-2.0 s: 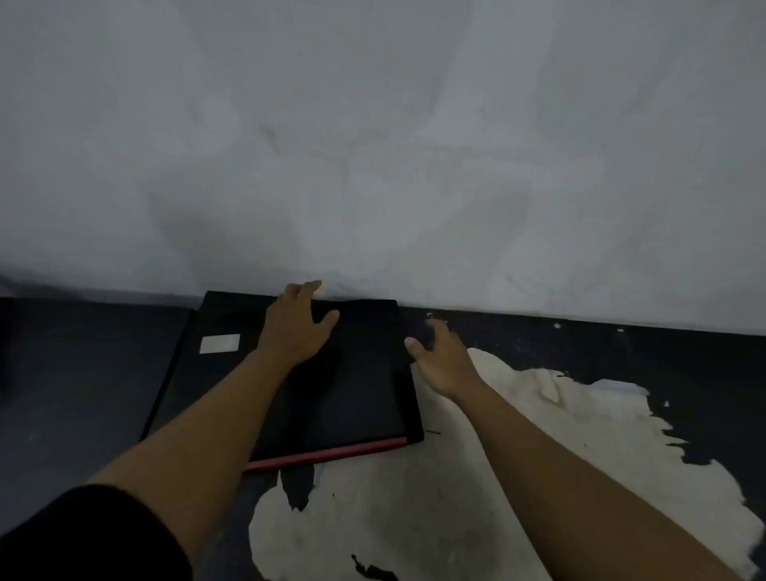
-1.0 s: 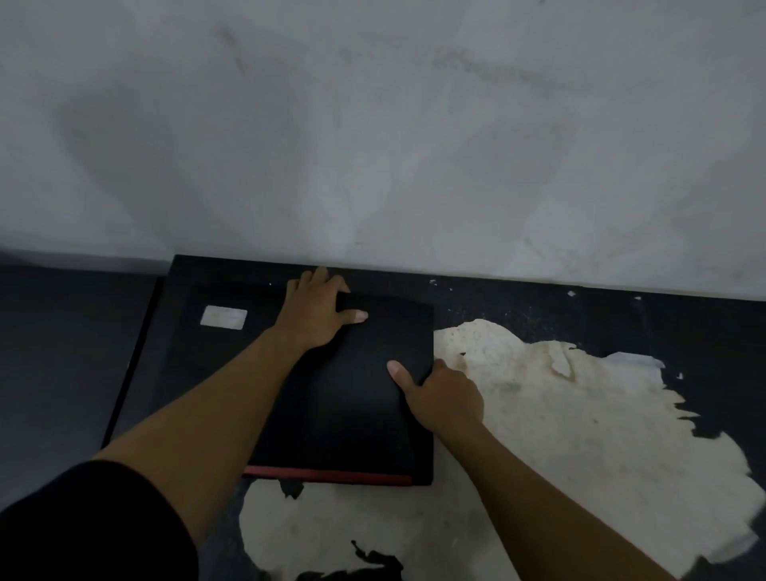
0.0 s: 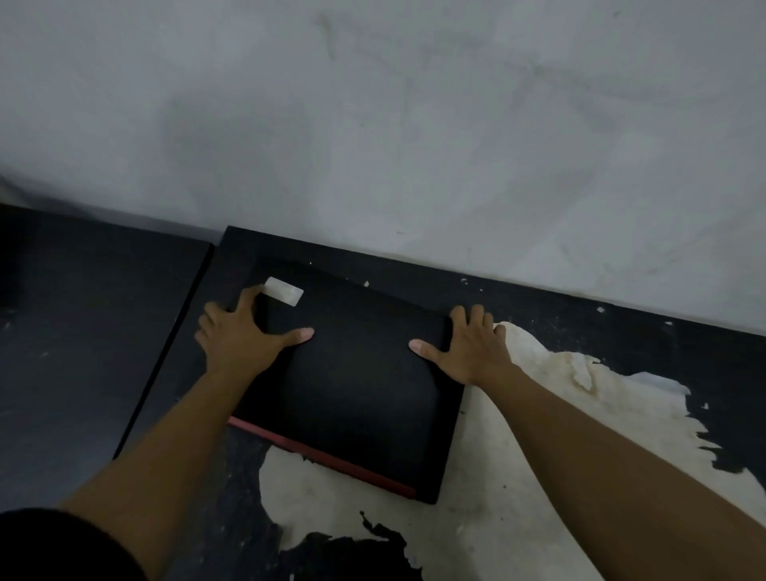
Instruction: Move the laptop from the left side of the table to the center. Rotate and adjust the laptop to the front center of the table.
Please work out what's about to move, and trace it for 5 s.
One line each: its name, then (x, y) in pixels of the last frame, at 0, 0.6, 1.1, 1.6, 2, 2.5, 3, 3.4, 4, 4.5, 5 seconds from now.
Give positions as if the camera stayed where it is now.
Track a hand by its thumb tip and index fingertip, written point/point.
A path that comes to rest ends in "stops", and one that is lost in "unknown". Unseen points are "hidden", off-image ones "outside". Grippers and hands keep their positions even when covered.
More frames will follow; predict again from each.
black laptop with red trim: (339, 369) (367, 399) (400, 417) (395, 433) (405, 439) (405, 441) (397, 435) (417, 436) (449, 415) stops
left hand: (312, 328)/(261, 288) (367, 350)/(332, 286) (395, 355)/(353, 292) (380, 409)/(321, 362) (399, 409)/(361, 338) (396, 431)/(325, 367) (373, 466)/(288, 432) (379, 452)/(321, 381) (395, 399)/(375, 321) (398, 443)/(320, 383) (386, 438)/(317, 364)
right hand: (413, 339)/(454, 317) (455, 409)/(495, 410) (471, 438)/(508, 434) (467, 456)/(502, 451) (457, 501)/(482, 504) (452, 438)/(490, 405) (422, 369)/(450, 295) (460, 383)/(507, 323) (507, 400)/(562, 371) (508, 401)/(558, 365) (514, 414)/(561, 375)

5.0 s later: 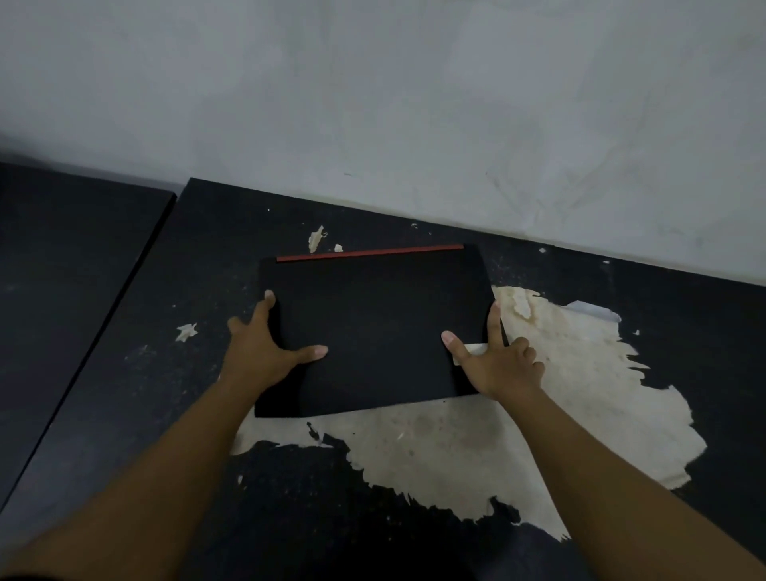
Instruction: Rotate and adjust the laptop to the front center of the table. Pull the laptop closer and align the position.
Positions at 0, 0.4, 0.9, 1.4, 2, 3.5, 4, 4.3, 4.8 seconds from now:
black laptop with red trim: (377, 325) (388, 326) (387, 326) (385, 335) (389, 333) (400, 458) (408, 536) (407, 540) (410, 520)
left hand: (328, 351)/(269, 293) (331, 340)/(289, 275) (329, 311)/(292, 277) (328, 318)/(286, 281) (333, 319)/(269, 283) (336, 482)/(286, 390) (339, 568)/(289, 467) outside/(304, 469) (355, 573)/(312, 449)
right hand: (448, 330)/(498, 301) (453, 360)/(511, 337) (452, 335)/(512, 314) (453, 339)/(510, 316) (449, 341)/(504, 317) (502, 481)/(542, 430) (519, 568)/(574, 505) (513, 568)/(566, 508) (509, 539)/(560, 494)

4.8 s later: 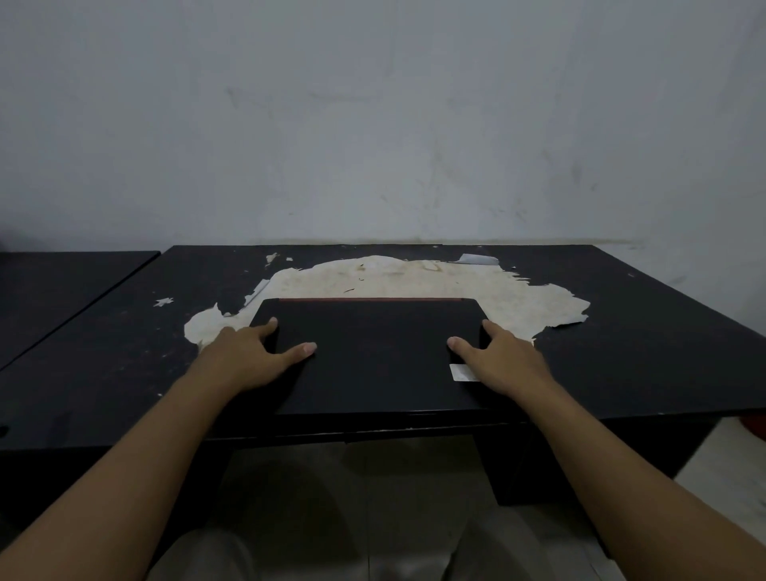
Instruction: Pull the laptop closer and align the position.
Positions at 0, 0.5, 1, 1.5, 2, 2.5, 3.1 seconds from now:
left hand: (320, 338)/(276, 318) (293, 435)/(291, 331) (305, 437)/(296, 344) (305, 444)/(294, 343) (308, 459)/(294, 353) (305, 457)/(291, 355) (320, 313)/(303, 297)
right hand: (451, 334)/(485, 318) (450, 331)/(483, 317) (452, 332)/(483, 317) (460, 345)/(486, 331) (456, 438)/(470, 357) (456, 443)/(467, 360) (426, 309)/(446, 294)

